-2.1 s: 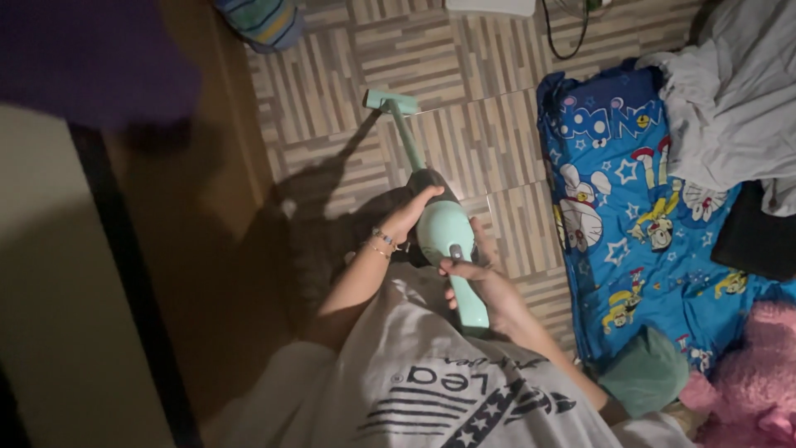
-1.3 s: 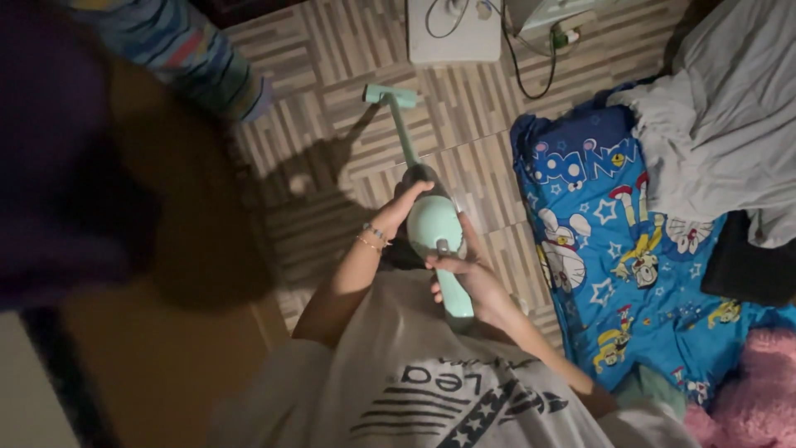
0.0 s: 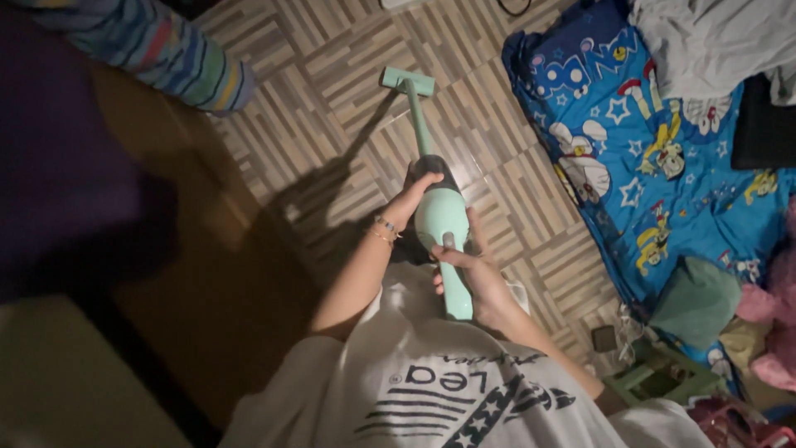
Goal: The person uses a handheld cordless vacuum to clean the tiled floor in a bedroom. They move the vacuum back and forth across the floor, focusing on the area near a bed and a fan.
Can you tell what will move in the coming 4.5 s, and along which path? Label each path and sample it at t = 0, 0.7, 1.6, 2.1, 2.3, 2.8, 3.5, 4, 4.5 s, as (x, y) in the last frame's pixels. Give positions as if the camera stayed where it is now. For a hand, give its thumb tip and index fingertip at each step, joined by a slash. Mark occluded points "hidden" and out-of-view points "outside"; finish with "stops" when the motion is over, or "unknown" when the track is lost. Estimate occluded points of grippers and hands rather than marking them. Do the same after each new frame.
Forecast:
mint green cordless vacuum: (438, 203) (468, 208) (497, 173) (503, 177) (500, 185) (478, 200) (471, 211) (465, 196) (461, 187)
left hand: (454, 165)/(420, 162) (490, 180)/(449, 177) (515, 142)/(469, 142) (520, 143)/(475, 139) (517, 151)/(473, 147) (492, 167)/(455, 165) (478, 179)/(446, 181) (479, 161)/(447, 170) (472, 157)/(448, 163)
right hand: (434, 250)/(470, 211) (461, 257)/(496, 223) (498, 224)/(529, 187) (505, 226)/(533, 189) (504, 229)/(518, 203) (477, 248)/(509, 214) (470, 253)/(501, 219) (462, 232)/(493, 206) (456, 211)/(486, 195)

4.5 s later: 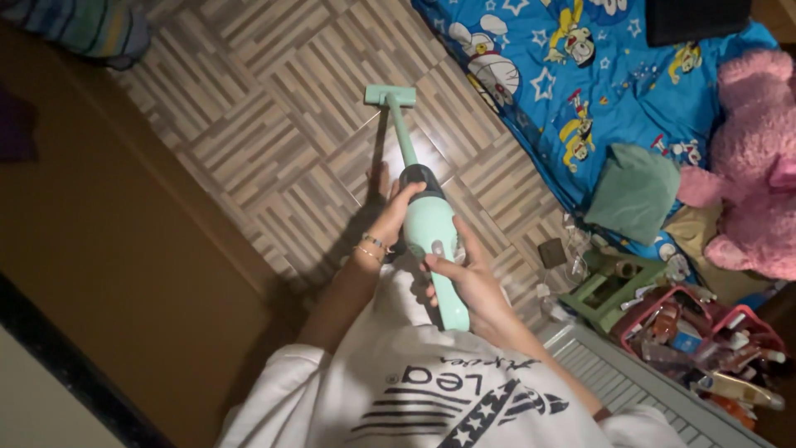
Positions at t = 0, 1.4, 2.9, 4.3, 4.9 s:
mint green cordless vacuum: (427, 212) (447, 254) (427, 253) (404, 268) (396, 266)
left hand: (434, 174)/(408, 169) (452, 217)/(416, 203) (419, 218)/(401, 219) (393, 240)/(373, 232) (382, 235)/(366, 235)
right hand: (426, 259)/(456, 220) (453, 320)/(476, 271) (442, 315)/(454, 263) (422, 324)/(432, 270) (416, 322)/(422, 267)

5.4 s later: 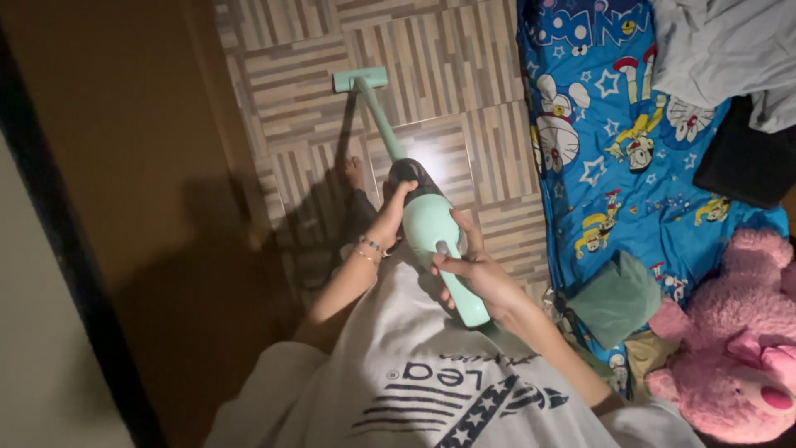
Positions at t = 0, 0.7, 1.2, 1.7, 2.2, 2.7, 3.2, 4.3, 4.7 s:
mint green cordless vacuum: (423, 208) (418, 221) (394, 195) (402, 219) (412, 203) (418, 202) (414, 212) (391, 222) (395, 207)
left hand: (419, 176)/(394, 179) (418, 189)/(386, 180) (396, 165)/(366, 156) (402, 190)/(376, 183) (400, 164)/(388, 168) (417, 172)/(401, 181) (406, 181)/(383, 189) (384, 189)/(364, 179) (394, 174)/(382, 172)
right hand: (437, 259)/(452, 215) (429, 274)/(447, 231) (399, 247)/(421, 211) (408, 268)/(427, 234) (424, 249)/(438, 215) (440, 247)/(445, 207) (435, 263)/(443, 221) (404, 279)/(421, 235) (407, 260)/(425, 220)

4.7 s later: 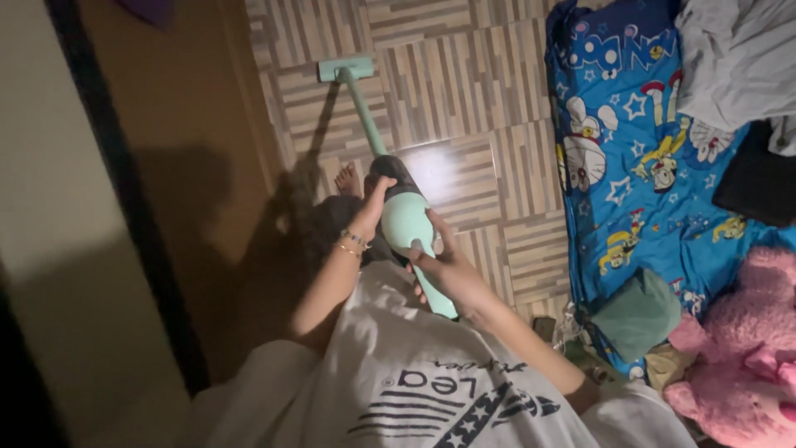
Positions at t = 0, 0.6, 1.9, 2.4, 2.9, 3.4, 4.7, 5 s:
mint green cordless vacuum: (402, 205) (403, 209) (396, 215) (396, 224) (391, 220) (390, 221) (392, 217) (391, 213)
left hand: (401, 175)/(390, 175) (400, 179)/(384, 180) (391, 177)/(378, 168) (394, 190)/(383, 177) (386, 181)/(376, 164) (380, 184)/(379, 170) (391, 182)/(370, 169) (388, 180)/(374, 162)
right hand: (412, 252)/(430, 215) (413, 258)/(432, 220) (411, 274)/(430, 229) (413, 281)/(429, 229) (405, 291)/(424, 230) (409, 292)/(422, 233) (401, 271)/(424, 218) (400, 273)/(423, 216)

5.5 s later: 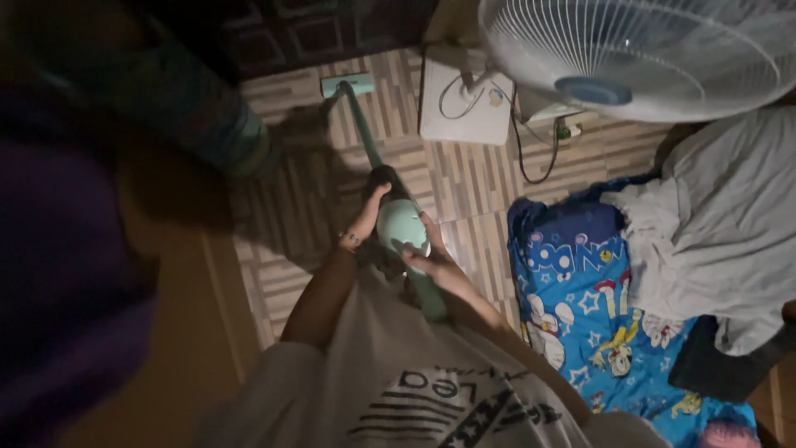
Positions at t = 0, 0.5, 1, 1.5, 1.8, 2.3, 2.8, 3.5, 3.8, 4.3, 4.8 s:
mint green cordless vacuum: (397, 212) (394, 210) (397, 218) (406, 225) (408, 225) (402, 216) (403, 213) (405, 219) (405, 230) (404, 228) (402, 223)
left hand: (392, 178)/(386, 174) (389, 180)/(390, 177) (397, 184)/(387, 184) (412, 190)/(389, 194) (412, 183)/(392, 186) (408, 184)/(392, 179) (401, 181)/(398, 175) (405, 186)/(389, 185) (403, 189)/(383, 188) (403, 196)/(394, 201) (402, 185)/(386, 189)
right hand: (408, 250)/(425, 209) (405, 249)/(422, 209) (403, 255)/(424, 219) (410, 259)/(432, 231) (410, 261)/(432, 233) (414, 258)/(436, 226) (409, 256)/(432, 220) (409, 258)/(433, 224) (411, 267)/(430, 236) (415, 267)/(431, 233) (418, 257)/(433, 222)

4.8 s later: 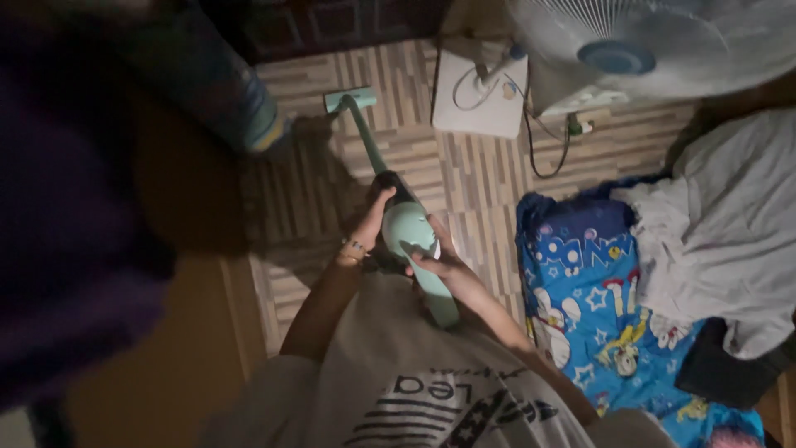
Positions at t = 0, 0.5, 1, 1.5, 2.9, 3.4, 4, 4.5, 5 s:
left hand: (402, 178)/(387, 182) (405, 185)/(391, 182) (398, 184)/(380, 184) (396, 194)/(380, 195) (385, 196)/(371, 206) (411, 200)/(400, 211) (403, 196)/(397, 214) (383, 191)/(365, 197) (410, 173)/(388, 185)
right hand: (417, 252)/(433, 217) (410, 250)/(426, 215) (404, 251)/(422, 213) (409, 260)/(426, 224) (397, 250)/(413, 229) (420, 248)/(432, 230) (419, 233)/(430, 220) (399, 226)/(413, 213) (406, 219)/(423, 208)

